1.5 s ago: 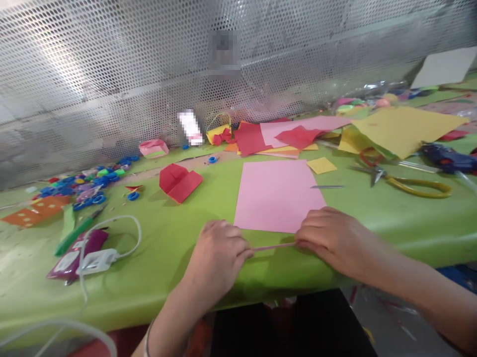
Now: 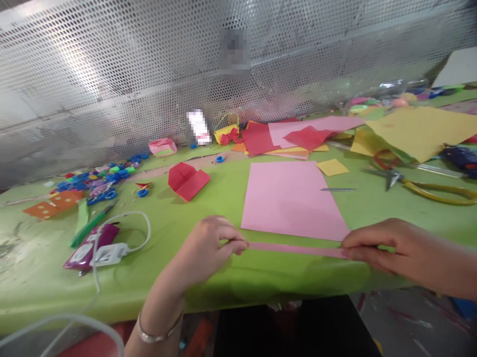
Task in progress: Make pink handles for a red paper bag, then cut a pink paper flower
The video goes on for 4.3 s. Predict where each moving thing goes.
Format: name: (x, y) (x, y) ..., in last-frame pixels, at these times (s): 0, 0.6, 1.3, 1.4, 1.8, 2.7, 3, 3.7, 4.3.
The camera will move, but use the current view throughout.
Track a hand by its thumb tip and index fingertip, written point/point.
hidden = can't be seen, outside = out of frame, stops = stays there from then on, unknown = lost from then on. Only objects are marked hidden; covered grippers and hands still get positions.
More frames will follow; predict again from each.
pink paper strip: (292, 249) (277, 231) (295, 247) (297, 238) (285, 149) (295, 174) (294, 167) (299, 168) (294, 174)
left hand: (244, 241)/(244, 255) (262, 208)/(269, 208) (263, 194)/(276, 199) (254, 183)/(266, 185) (226, 168)/(239, 170) (256, 176)/(259, 170) (297, 221)/(302, 172) (261, 180)/(257, 159) (258, 178)/(250, 174)
right hand: (341, 247)/(351, 266) (311, 258)/(325, 283) (296, 218)/(274, 233) (283, 198)/(262, 215) (262, 166)/(264, 171) (259, 180)/(260, 178) (271, 175)/(270, 180) (264, 176)/(265, 170) (261, 176)/(260, 178)

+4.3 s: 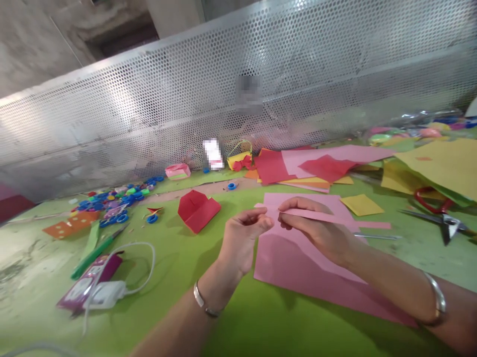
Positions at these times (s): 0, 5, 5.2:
pink paper strip: (322, 217) (253, 283) (253, 283)
dark blue glue gun: hidden (403, 253) outside
left hand: (279, 219)/(268, 211) (289, 247)/(298, 227) (290, 241)/(289, 231)
right hand: (281, 215)/(279, 216) (395, 272)/(384, 268) outside

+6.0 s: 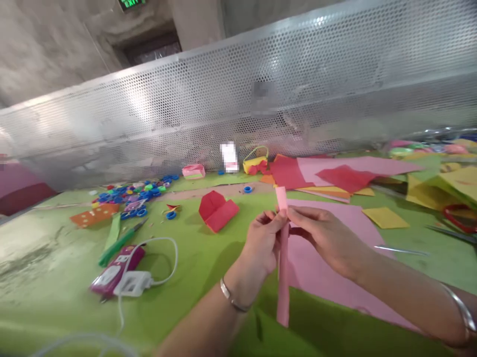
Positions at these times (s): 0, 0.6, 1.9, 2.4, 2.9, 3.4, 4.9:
pink paper strip: (283, 256) (320, 227) (292, 215) stops
red paper bag: (218, 211) (219, 210) (270, 233) (270, 232) (270, 232) (272, 234) (277, 239)
left hand: (293, 209)/(275, 222) (216, 209)/(211, 206) (262, 212)/(262, 214) (260, 210)/(259, 214) (260, 210)/(261, 214) (263, 212)/(268, 207) (269, 216)/(270, 217)
right hand: (279, 213)/(271, 219) (298, 188)/(293, 200) (284, 211)/(295, 220) (282, 212)/(296, 222) (284, 212)/(295, 222) (287, 211)/(290, 215) (291, 216)/(279, 192)

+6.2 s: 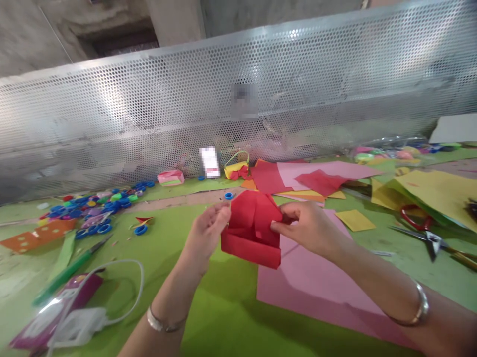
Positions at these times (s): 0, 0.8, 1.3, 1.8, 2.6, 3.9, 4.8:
pink paper strip: (261, 234) (272, 225) (268, 239) (269, 243) (257, 215) (262, 230) (264, 249)
red paper bag: (252, 230) (242, 225) (247, 239) (249, 234) (257, 210) (263, 239) (257, 263)
left hand: (234, 207)/(236, 206) (238, 212)/(234, 215) (242, 217)/(235, 221) (272, 246)/(261, 250) (243, 217)/(245, 228) (250, 220)/(252, 228) (256, 247)/(267, 251)
right hand: (274, 223)/(286, 232) (272, 234)/(261, 221) (267, 242)/(276, 250) (264, 243)/(266, 251) (277, 210)/(284, 212) (267, 235)/(270, 238) (269, 257)/(249, 233)

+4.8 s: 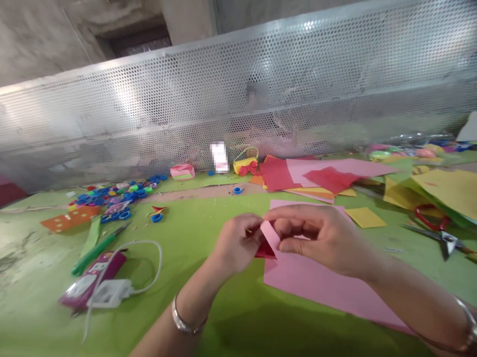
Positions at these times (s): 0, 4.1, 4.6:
pink paper strip: (271, 236) (259, 222) (273, 245)
red paper bag: (264, 248) (295, 278) (301, 290)
left hand: (263, 235)/(273, 239) (279, 257)/(276, 265) (281, 268)/(276, 276)
right hand: (275, 241)/(258, 220) (424, 176)/(403, 179) (272, 232)/(266, 238)

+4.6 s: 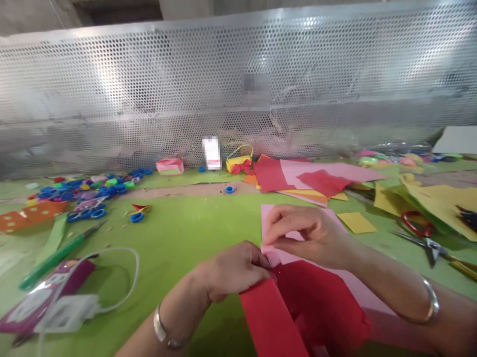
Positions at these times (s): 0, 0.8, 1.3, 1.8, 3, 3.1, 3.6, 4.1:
pink paper strip: (271, 256) (278, 259) (277, 257) (267, 249) (268, 250) (271, 261) (276, 272) (279, 267)
red paper bag: (302, 309) (301, 314) (301, 314) (292, 304) (294, 306) (298, 321) (307, 336) (309, 329)
left hand: (279, 282)/(273, 292) (276, 280)/(273, 286) (286, 277)/(279, 282) (278, 265)/(269, 275) (278, 274)/(266, 282) (278, 282)/(272, 290) (283, 294)/(272, 303) (281, 290)/(275, 299)
right hand: (271, 241)/(265, 248) (281, 247)/(275, 261) (281, 244)/(275, 261) (279, 252)/(280, 260) (278, 255)/(300, 267) (279, 251)/(281, 264) (282, 263)/(274, 264) (288, 260)/(275, 259)

